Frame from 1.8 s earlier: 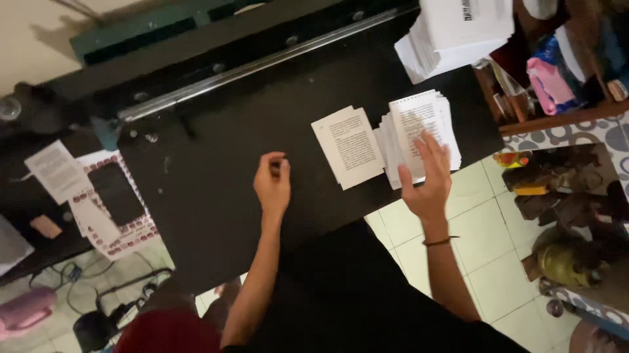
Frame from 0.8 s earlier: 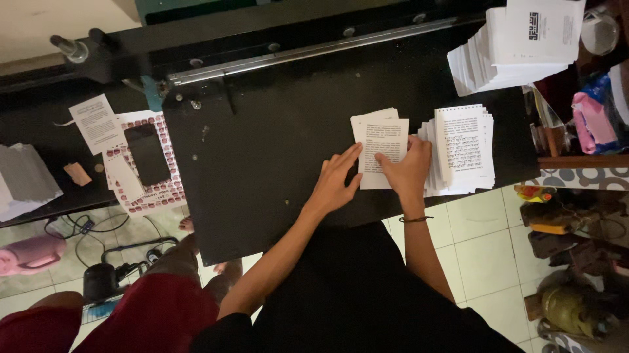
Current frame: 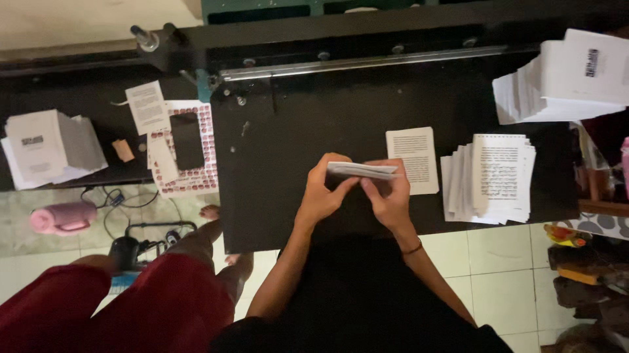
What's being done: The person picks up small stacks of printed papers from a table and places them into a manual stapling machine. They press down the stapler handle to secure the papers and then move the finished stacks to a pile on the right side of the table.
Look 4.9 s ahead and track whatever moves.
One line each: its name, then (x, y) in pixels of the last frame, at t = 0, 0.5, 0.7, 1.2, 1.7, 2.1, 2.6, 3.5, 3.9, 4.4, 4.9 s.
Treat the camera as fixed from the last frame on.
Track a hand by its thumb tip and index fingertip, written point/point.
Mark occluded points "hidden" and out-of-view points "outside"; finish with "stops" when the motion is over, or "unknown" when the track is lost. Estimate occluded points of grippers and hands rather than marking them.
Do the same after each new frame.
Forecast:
small stack of printed pages: (362, 171) (356, 184) (354, 182) (321, 127) (297, 93) (297, 94) (297, 94) (324, 140) (441, 158) (513, 174) (513, 174)
left hand: (359, 178)/(350, 166) (354, 183)/(349, 179) (353, 185)/(346, 178) (315, 139)/(308, 126) (289, 124)/(287, 112) (290, 122)/(289, 119) (288, 121)/(287, 121) (320, 153)/(307, 136) (378, 170)/(364, 148) (387, 183)/(388, 160) (395, 195)/(391, 162)
right hand: (364, 179)/(376, 170) (353, 184)/(365, 183) (350, 184)/(359, 182) (329, 150)/(337, 129) (308, 108)/(319, 90) (312, 113)/(320, 90) (312, 114)/(321, 89) (338, 168)/(344, 152) (450, 189)/(472, 187) (453, 181)/(456, 172) (417, 165)/(440, 157)

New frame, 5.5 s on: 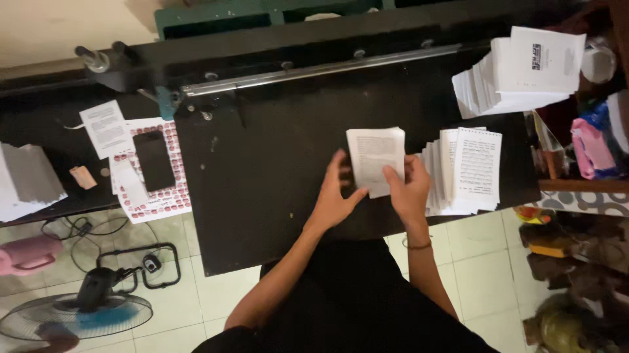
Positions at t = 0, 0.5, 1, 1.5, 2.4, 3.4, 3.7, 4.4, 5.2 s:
small stack of printed pages: (376, 161) (322, 187) (296, 149) (262, 105) (263, 106) (481, 160) (478, 167) (472, 155) (476, 168)
left hand: (365, 189)/(341, 152) (322, 190)/(312, 184) (291, 160)/(280, 145) (257, 140)/(255, 125) (258, 137)/(252, 127) (240, 128)/(242, 126) stops
right hand: (382, 167)/(392, 163) (322, 190)/(332, 187) (310, 168)/(311, 156) (279, 120)/(287, 103) (277, 122)/(287, 105) (448, 186)/(466, 171) (486, 170)/(518, 163) (439, 151)/(516, 124) (393, 162)/(410, 152)

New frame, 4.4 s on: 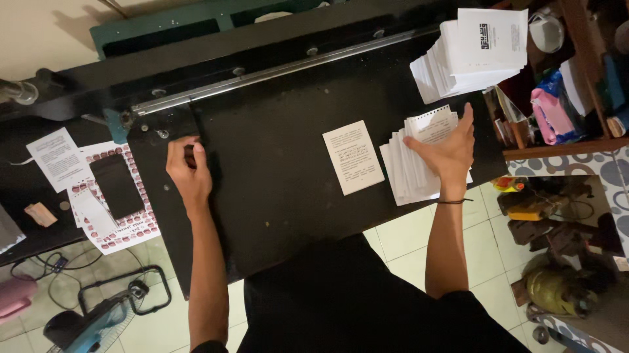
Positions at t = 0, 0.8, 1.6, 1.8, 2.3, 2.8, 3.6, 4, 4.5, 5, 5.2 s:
small stack of printed pages: (437, 139) (443, 152) stops
small stack of printed pages: (353, 157) (353, 156) (353, 156) (353, 157) (348, 162) (291, 184) (226, 129) (219, 118) (217, 117) (233, 126) (284, 148)
left hand: (197, 143)/(199, 141) (196, 142)/(197, 142) (195, 142)/(198, 142) (193, 143)/(196, 142) (188, 147)/(192, 144) (284, 189)/(276, 188) (217, 159)/(194, 148) (219, 154)/(212, 147) (212, 150)/(210, 148) (197, 150)/(192, 142) (192, 150)/(194, 143)
right hand: (404, 141)/(473, 105) (363, 156)/(378, 144) (362, 157)/(374, 149) (361, 157)/(373, 149) (355, 164)/(367, 152) (294, 188)/(301, 184) (250, 149)/(254, 125) (241, 133)/(246, 109) (239, 134)/(245, 109) (254, 142)/(257, 127) (305, 162)/(309, 150)

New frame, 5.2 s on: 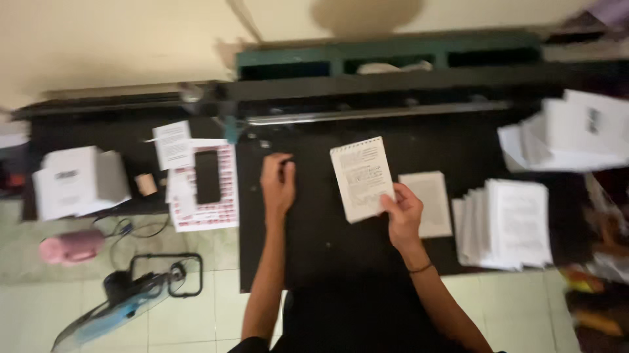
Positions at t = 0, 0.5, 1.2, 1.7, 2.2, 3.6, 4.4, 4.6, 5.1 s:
small stack of printed pages: (363, 178) (528, 214) (520, 218) stops
small stack of printed pages: (429, 203) (429, 203) (421, 201) (382, 201) (369, 215) (315, 142) stops
left hand: (289, 162)/(292, 156) (296, 162)/(298, 159) (293, 160)/(294, 158) (354, 207)/(335, 177) (363, 215)/(358, 213) (308, 170)/(307, 166) (308, 167)/(309, 166) (309, 167)/(309, 167) (313, 173)/(309, 166)
right hand: (381, 195)/(385, 185) (505, 244)/(520, 226) (426, 208)/(448, 197) (389, 207)/(400, 190) (368, 215)/(373, 212) (330, 163)/(337, 139) stops

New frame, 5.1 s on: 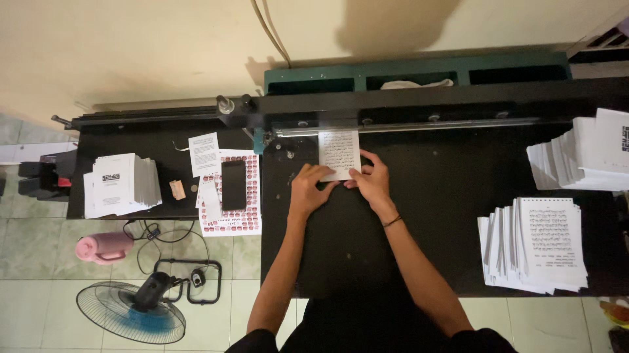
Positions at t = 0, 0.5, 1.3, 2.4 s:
small stack of printed pages: (339, 153) (370, 202) (571, 235) (552, 243)
left hand: (336, 182)/(333, 175) (377, 212)/(369, 203) (440, 236)/(436, 226) (544, 254)/(491, 211)
right hand: (352, 172)/(361, 150) (387, 230)/(397, 209) (512, 271)/(560, 239) (592, 242)/(562, 249)

